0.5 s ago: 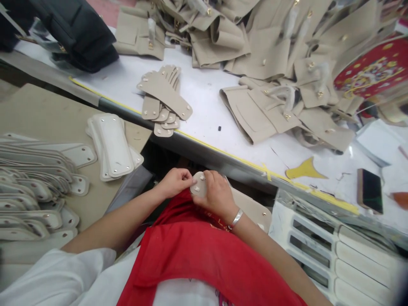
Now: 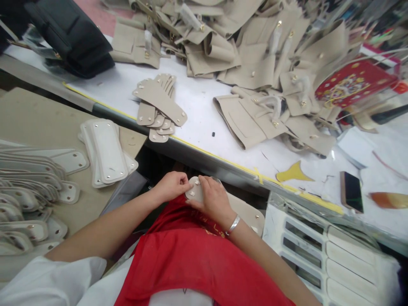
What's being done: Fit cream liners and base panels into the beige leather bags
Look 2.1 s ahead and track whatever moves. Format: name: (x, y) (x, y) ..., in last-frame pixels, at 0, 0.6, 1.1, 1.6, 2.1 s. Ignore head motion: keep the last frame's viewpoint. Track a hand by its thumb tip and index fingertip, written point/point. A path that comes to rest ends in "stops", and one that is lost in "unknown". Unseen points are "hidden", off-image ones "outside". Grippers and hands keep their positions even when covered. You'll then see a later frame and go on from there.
left hand: (192, 185)/(186, 189) (196, 185)/(204, 180) (196, 185)/(204, 176) (223, 202)/(224, 189) (224, 198)/(225, 182)
right hand: (189, 201)/(198, 178) (199, 207)/(206, 181) (203, 210)/(211, 184) (245, 217)/(247, 202) (238, 207)/(239, 204)

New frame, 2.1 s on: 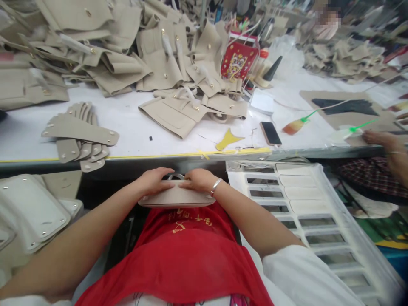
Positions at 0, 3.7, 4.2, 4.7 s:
left hand: (169, 185)/(170, 172) (95, 206)/(104, 185) (56, 236)/(64, 219) (156, 126)/(155, 123)

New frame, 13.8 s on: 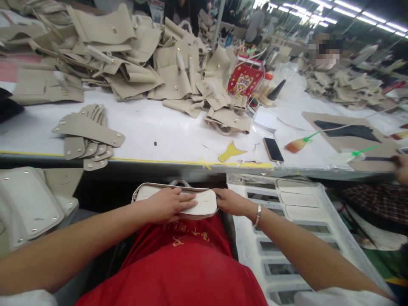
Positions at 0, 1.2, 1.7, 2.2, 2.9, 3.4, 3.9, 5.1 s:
left hand: (180, 217)/(198, 203) (185, 210)/(195, 198) (155, 193)/(151, 179) (141, 192)/(139, 197) (141, 192)/(139, 199) (142, 187)/(137, 199) (141, 187)/(133, 204) (142, 195)/(134, 202)

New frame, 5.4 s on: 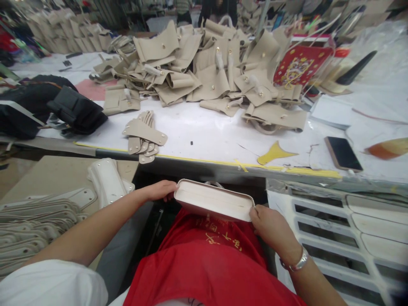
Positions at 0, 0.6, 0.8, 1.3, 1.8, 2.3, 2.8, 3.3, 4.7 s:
beige leather bag with handle: (213, 212) (210, 212) (213, 212) (206, 210) (205, 208) (212, 209) (208, 214) (216, 216) (207, 202)
left hand: (180, 189)/(174, 195) (182, 191)/(171, 195) (211, 203)/(212, 198) (239, 231)/(245, 218) (238, 232)/(243, 217) (201, 195)/(202, 188) (188, 189)/(183, 185) (234, 197)/(237, 200) (191, 188)/(198, 190)
right hand: (256, 216)/(256, 218) (253, 209)/(255, 220) (255, 210)/(257, 219) (257, 205)/(253, 216) (249, 205)/(254, 214) (245, 207)/(252, 216) (248, 207)/(251, 203) (246, 199)/(246, 201) (204, 189)/(209, 186)

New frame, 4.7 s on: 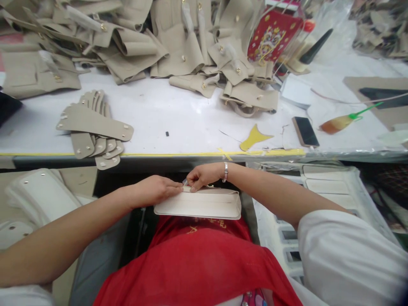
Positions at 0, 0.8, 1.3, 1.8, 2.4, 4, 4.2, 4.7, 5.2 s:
beige leather bag with handle: (198, 207) (201, 208) (202, 223) (198, 216) (200, 212) (198, 203) (198, 203) (199, 203) (198, 208)
cream oblong liner panel: (198, 204) (201, 205) (203, 211) (198, 209) (200, 205) (199, 196) (199, 197) (199, 198) (198, 203)
left hand: (176, 195)/(185, 194) (166, 192)/(172, 190) (176, 208)/(181, 198) (212, 226)/(212, 224) (215, 218)/(209, 220) (195, 208)/(192, 211) (191, 208)/(187, 210) (168, 206)/(169, 207) (161, 212)/(162, 213)
right hand: (192, 193)/(197, 188) (199, 195)/(205, 189) (236, 216)/(232, 209) (235, 229)/(231, 226) (237, 222)/(236, 221) (206, 208)/(199, 216) (200, 207)/(193, 216) (180, 206)/(172, 216) (159, 216)/(155, 227)

